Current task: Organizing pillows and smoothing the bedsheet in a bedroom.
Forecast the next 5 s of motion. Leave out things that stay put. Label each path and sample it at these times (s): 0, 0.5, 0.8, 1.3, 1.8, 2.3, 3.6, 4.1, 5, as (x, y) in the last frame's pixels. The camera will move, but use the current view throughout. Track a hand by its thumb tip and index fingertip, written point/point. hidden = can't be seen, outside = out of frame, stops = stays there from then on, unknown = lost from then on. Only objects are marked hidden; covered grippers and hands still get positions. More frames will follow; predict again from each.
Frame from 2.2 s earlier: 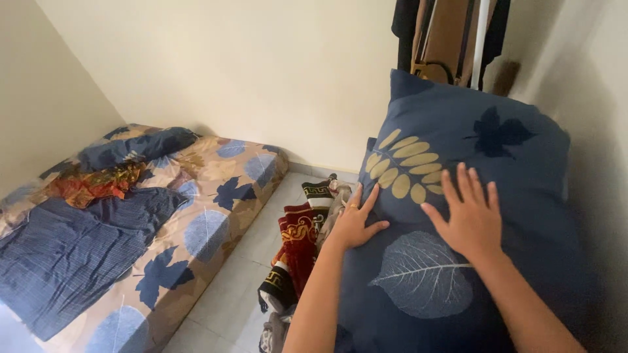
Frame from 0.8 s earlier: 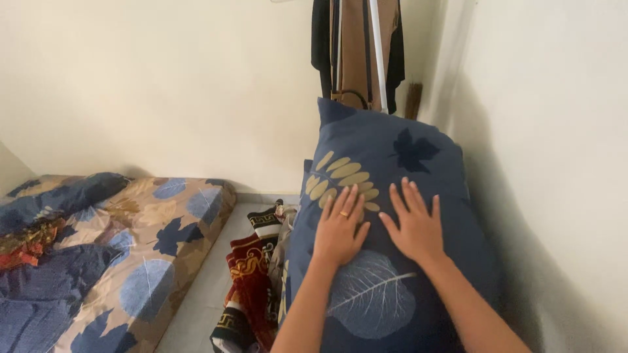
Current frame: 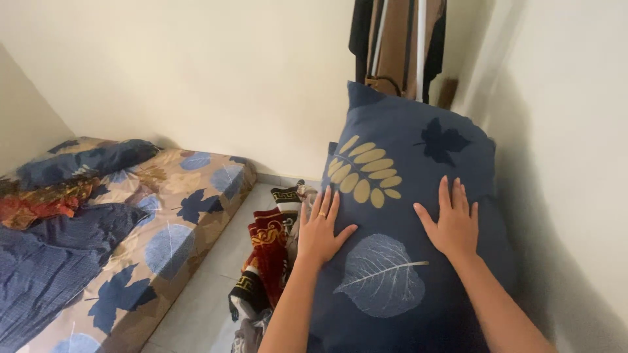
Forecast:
left hand: (357, 227)/(337, 191) (292, 250)/(269, 218) (229, 262)/(204, 236) (83, 337)/(47, 321) outside outside outside (29, 214)/(7, 214) (86, 168)/(76, 163)
right hand: (416, 206)/(446, 177) (413, 201)/(447, 175) (346, 220)/(374, 182) (215, 262)/(233, 220) (136, 283)/(146, 240) (118, 252)/(127, 218) (101, 235)/(115, 209) (116, 192)/(125, 171) (143, 170)/(157, 153)

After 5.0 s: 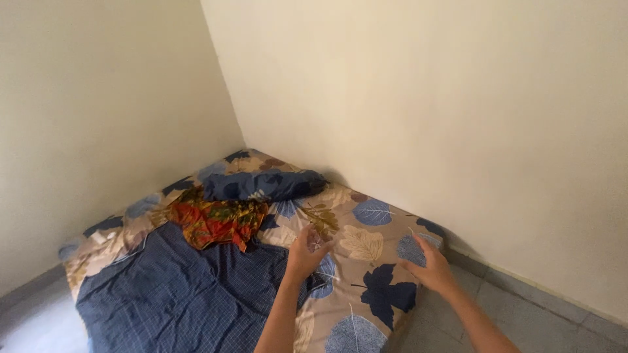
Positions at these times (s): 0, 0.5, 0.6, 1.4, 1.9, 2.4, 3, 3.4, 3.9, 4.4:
left hand: (333, 244)/(314, 226) (342, 222)/(325, 206) (347, 215)/(331, 202) (374, 183)/(355, 172) (367, 174)/(351, 163) (349, 172)/(334, 164) (360, 161)/(341, 156) (365, 158)/(347, 154) (356, 158)/(335, 154) (338, 158)/(317, 157)
right hand: (398, 262)/(413, 234) (404, 234)/(418, 210) (408, 225)/(422, 202) (434, 180)/(447, 167) (423, 178)/(437, 167) (410, 164)/(419, 153) (411, 149)/(414, 138) (409, 150)/(412, 141) (403, 147)/(405, 139) (385, 144)/(385, 135)

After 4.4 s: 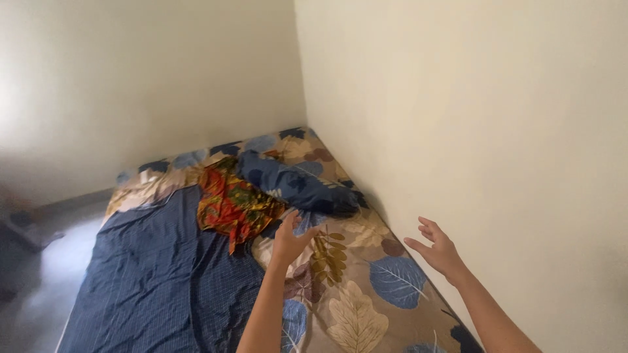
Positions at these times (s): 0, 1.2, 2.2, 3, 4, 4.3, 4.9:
left hand: (318, 229)/(296, 210) (326, 218)/(301, 207) (311, 223)/(286, 213) (330, 222)/(306, 219) (330, 254)/(312, 250) (331, 263)/(312, 260) (340, 269)/(306, 266)
right hand: (405, 239)/(421, 218) (401, 211)/(406, 194) (384, 217)/(388, 199) (382, 210)/(380, 196) (374, 226)/(373, 216) (370, 233)/(369, 223) (350, 233)/(349, 223)

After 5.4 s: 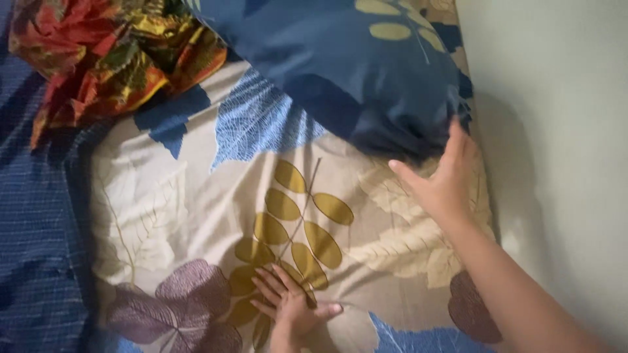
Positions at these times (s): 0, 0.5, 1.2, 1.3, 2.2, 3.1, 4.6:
dark blue leaf-print bolster pillow: (334, 54) (335, 56) (298, 159) (299, 181) hidden hidden hidden
left hand: (342, 311)/(269, 265) (343, 312)/(270, 265) outside/(244, 281) outside/(245, 312) unknown
right hand: (392, 163)/(449, 118) (405, 164)/(428, 146) outside/(369, 334) outside outside unknown

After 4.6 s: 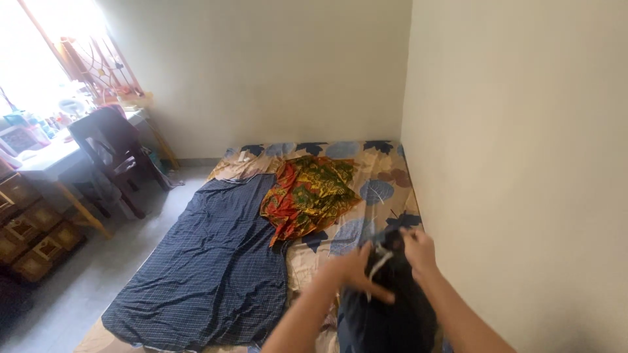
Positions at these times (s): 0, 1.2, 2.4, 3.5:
dark blue leaf-print bolster pillow: (385, 299) (383, 297) (361, 304) (351, 281)
left hand: (387, 301)/(365, 243) (367, 267)/(359, 260) (320, 299)/(314, 300) (307, 278)/(307, 266)
right hand: (402, 230)/(402, 240) (403, 284)/(417, 294) (397, 324)/(408, 263) (377, 323)/(399, 287)

